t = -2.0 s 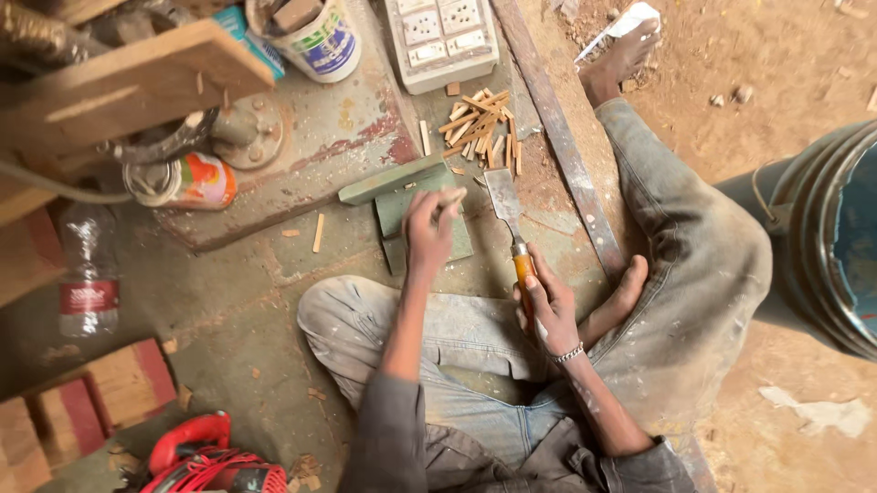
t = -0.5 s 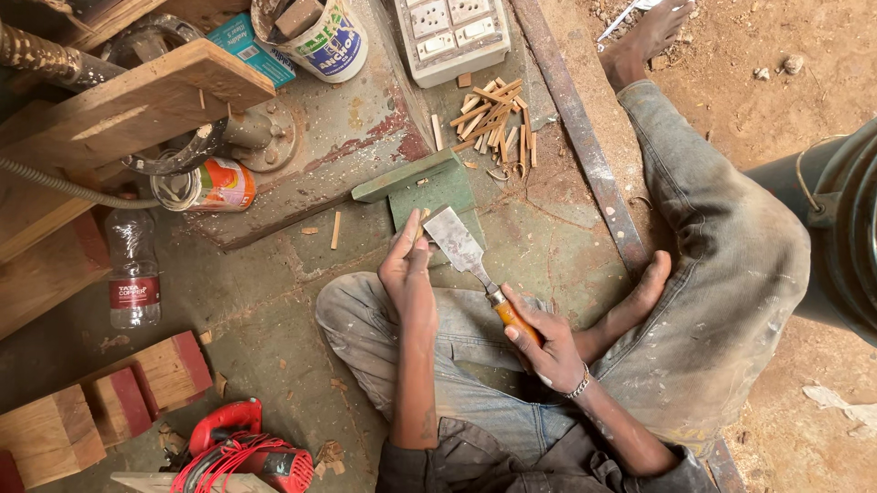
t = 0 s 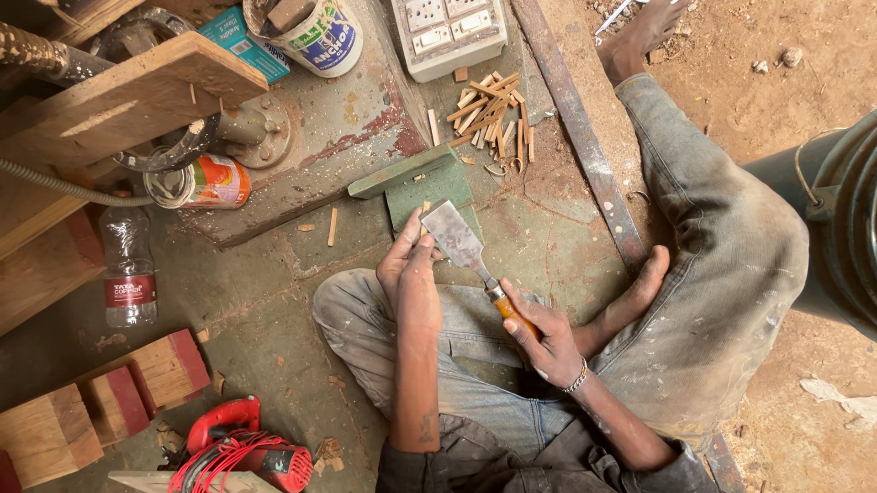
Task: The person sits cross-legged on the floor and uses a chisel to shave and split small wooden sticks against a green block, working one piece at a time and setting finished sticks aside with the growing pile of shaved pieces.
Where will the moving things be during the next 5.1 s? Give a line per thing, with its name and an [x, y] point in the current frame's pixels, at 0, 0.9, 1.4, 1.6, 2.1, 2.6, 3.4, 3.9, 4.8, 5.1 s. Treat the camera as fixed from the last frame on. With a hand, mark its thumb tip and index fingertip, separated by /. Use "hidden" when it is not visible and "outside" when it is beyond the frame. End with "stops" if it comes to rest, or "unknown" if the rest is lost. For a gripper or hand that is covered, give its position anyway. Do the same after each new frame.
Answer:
chisel with orange handle: [486, 278] [490, 282] [492, 288] [503, 282] [527, 250] [557, 232] [580, 231] [567, 232] [562, 232] [513, 258]
small wooden stick: [423, 219] [421, 239] [420, 224] [433, 234] [449, 275] [330, 230] [322, 226] stops
small wooden stick: hidden hidden hidden hidden hidden hidden [483, 165] [397, 201] [430, 193] [440, 187]
left hand: [429, 238]/[420, 211] [428, 249]/[422, 226] [429, 249]/[418, 223] [442, 255]/[429, 223] [438, 294]/[436, 268] [342, 235]/[322, 218] [477, 189]/[471, 181] [407, 209]/[394, 202] [424, 197]/[425, 193] [433, 186]/[430, 180]
right hand: [507, 325]/[508, 284] [514, 325]/[512, 288] [518, 327]/[516, 289] [521, 323]/[520, 284] [541, 298]/[546, 259] [563, 284]/[576, 244] [570, 277]/[591, 241] [562, 275]/[584, 238] [558, 278]/[577, 241] [525, 300]/[531, 266]

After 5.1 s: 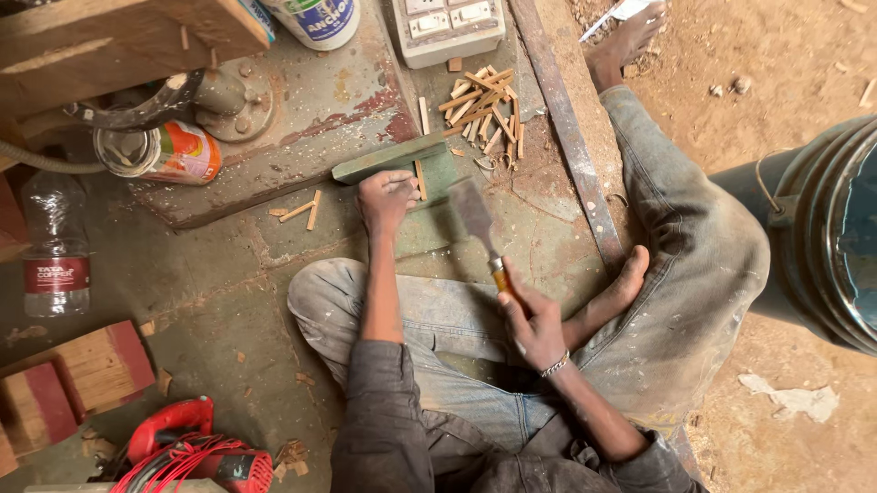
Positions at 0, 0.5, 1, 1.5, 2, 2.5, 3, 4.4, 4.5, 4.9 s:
chisel with orange handle: [492, 255] [470, 258] [468, 257] [460, 228] [507, 247] [499, 260] [473, 260] [466, 247] [465, 245] [463, 216]
left hand: [412, 178]/[410, 172] [446, 234]/[439, 213] [471, 244]/[450, 215] [462, 207]/[444, 179] [449, 174]/[439, 174] [430, 178]/[427, 177] [423, 168]/[423, 168] [471, 236]/[463, 203] [469, 228]/[461, 197] [421, 225]/[428, 213]
right hand: [503, 297]/[509, 263] [484, 297]/[483, 258] [482, 299]/[478, 258] [465, 263]/[465, 232] [519, 290]/[522, 252] [507, 301]/[513, 261] [485, 301]/[487, 258] [478, 291]/[477, 248] [474, 279]/[474, 242] [473, 252]/[477, 219]

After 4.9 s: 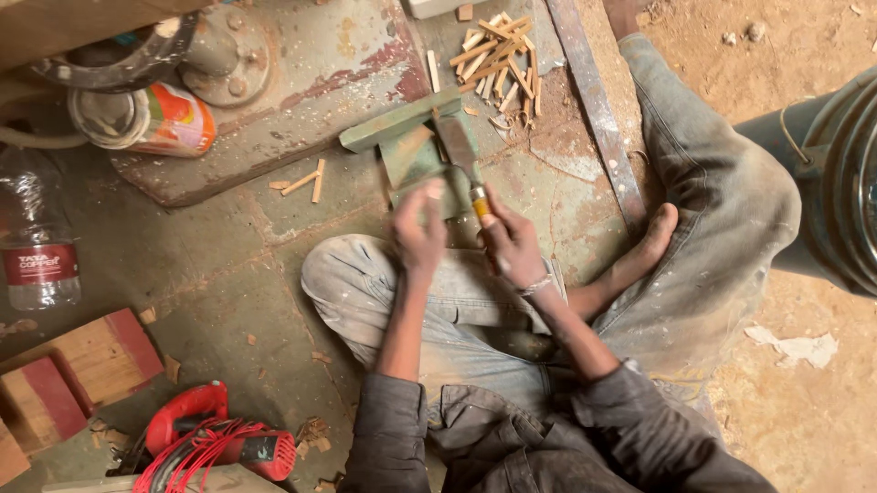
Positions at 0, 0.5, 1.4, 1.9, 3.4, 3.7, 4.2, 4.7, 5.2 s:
chisel with orange handle: [473, 181] [520, 212] [483, 219] [471, 192] [481, 203] [460, 178] [493, 179] [519, 179] [551, 171]
small wooden stick: [437, 116] [435, 133] [437, 130] [437, 130] [437, 130] [437, 130] [437, 130] [358, 186] [288, 202]
left hand: [431, 191]/[436, 178] [443, 150]/[431, 146] [481, 201]/[473, 177] [479, 173]/[463, 142] [483, 185]/[477, 155] [466, 155]/[462, 129] [424, 138]/[410, 125] [371, 186]/[362, 165] [402, 171]/[371, 142]
right hand: [486, 218]/[488, 183] [530, 249]/[531, 212] [503, 264]/[499, 219] [491, 236]/[484, 191] [501, 247]/[491, 204] [463, 208]/[459, 192] [507, 207]/[502, 173] [530, 214]/[531, 180] [556, 212]/[563, 175]

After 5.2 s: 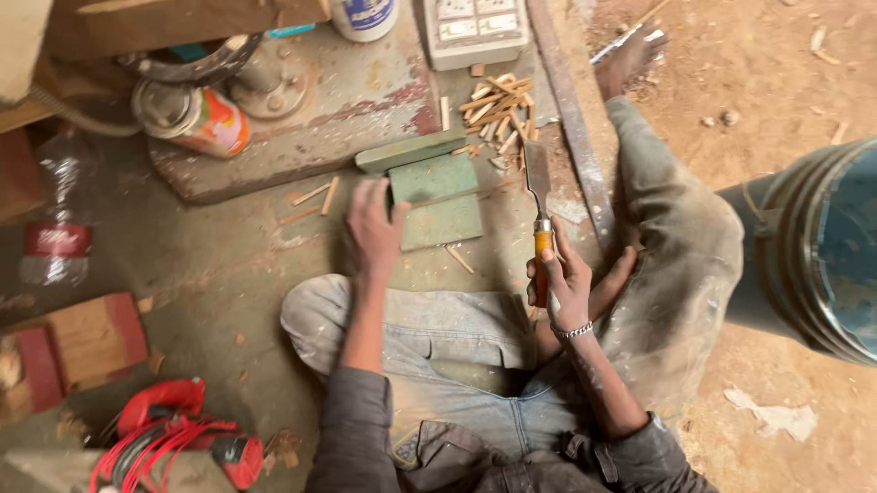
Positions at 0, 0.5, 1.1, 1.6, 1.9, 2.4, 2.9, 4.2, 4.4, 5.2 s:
chisel with orange handle: [543, 215] [565, 219] [564, 221] [573, 219] [575, 221] [576, 220] [560, 222] [469, 246] [467, 242] [447, 218]
small wooden stick: hidden hidden hidden hidden hidden [500, 151] [396, 180] [415, 169] stops
left hand: [407, 202]/[382, 173] [432, 208]/[404, 184] [451, 249]/[402, 194] [470, 210]/[458, 184] [530, 146]/[517, 141] [519, 160]/[508, 156] [409, 196]/[401, 190] [448, 239]/[455, 205] [449, 242]/[455, 204] [427, 211]/[446, 177]
right hand: [545, 252]/[554, 220] [567, 257]/[580, 225] [565, 258]/[577, 226] [587, 255]/[587, 226] [572, 259]/[588, 228] [575, 258]/[590, 229] [560, 259]/[577, 227] [486, 283]/[478, 249] [482, 282]/[474, 245] [458, 251]/[453, 221]

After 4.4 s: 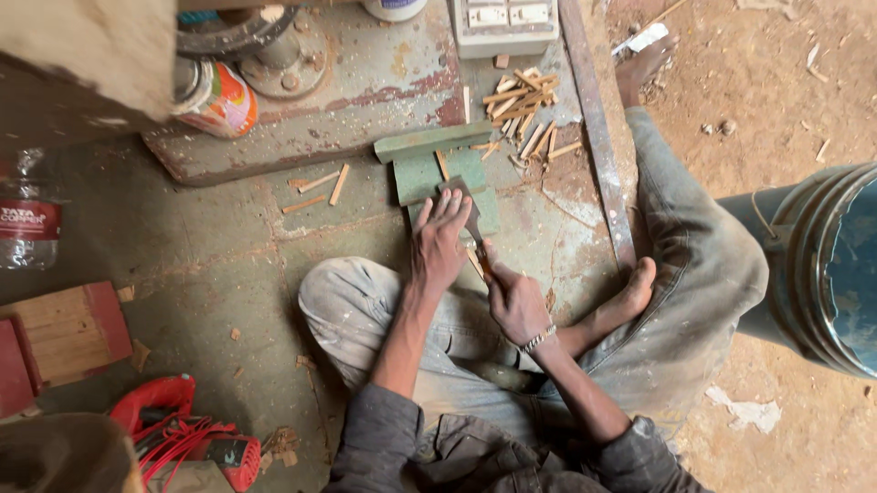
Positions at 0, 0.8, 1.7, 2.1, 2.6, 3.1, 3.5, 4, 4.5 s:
chisel with orange handle: [477, 238] [456, 212] [517, 220] [486, 241] [468, 246] [465, 242] [464, 226] [459, 203] [486, 251]
left hand: [455, 236]/[465, 198] [435, 203]/[457, 169] [444, 160]/[432, 156] [432, 154]/[429, 164] [472, 229]/[460, 206] [470, 232]/[464, 206] [469, 210]/[464, 187] [441, 177]/[440, 157] [440, 186]/[440, 173]
right hand: [492, 280]/[486, 242] [466, 247]/[462, 215] [528, 255]/[527, 222] [494, 277]/[499, 239] [477, 280]/[478, 239] [476, 284]/[475, 247] [473, 265]/[473, 234] [464, 233]/[469, 200] [498, 289]/[498, 253]

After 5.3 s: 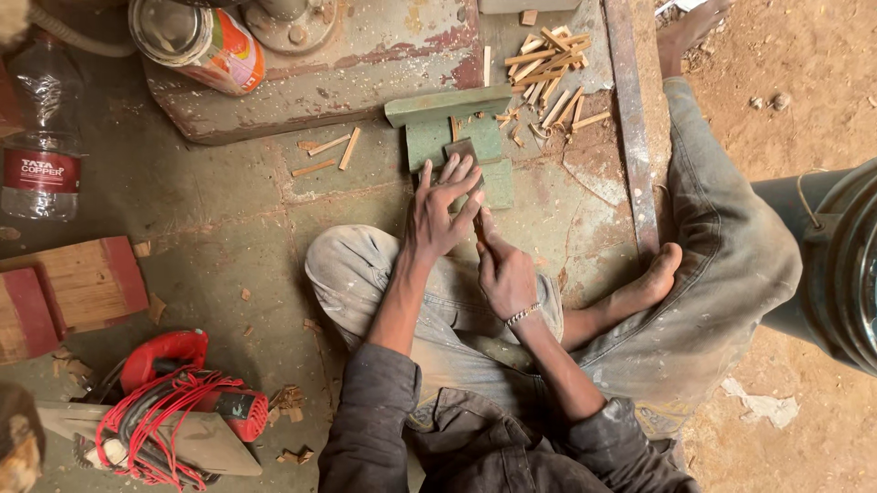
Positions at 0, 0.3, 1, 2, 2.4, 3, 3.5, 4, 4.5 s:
chisel with orange handle: [476, 207] [473, 179] [527, 213] [463, 230] [515, 210] [487, 216] [491, 215] [459, 194] [495, 224]
small wooden stick: [455, 130] [450, 132] [440, 136] [306, 190] stops
small wooden stick: hidden hidden hidden [583, 127] [432, 141] [445, 131] stops
left hand: [479, 194]/[475, 169] [479, 160]/[478, 140] [435, 136]/[434, 115] [578, 133]/[577, 121] [429, 135]/[427, 132] [454, 164]/[454, 162] [492, 210]/[475, 183] [472, 203]/[448, 172] [431, 158]/[418, 134]
right hand: [482, 247]/[483, 216] [476, 215]/[473, 189] [532, 257]/[539, 222] [488, 278]/[487, 255] [520, 254]/[530, 218] [497, 256]/[500, 216] [505, 254]/[501, 218] [475, 238]/[471, 214] [508, 269]/[511, 230]

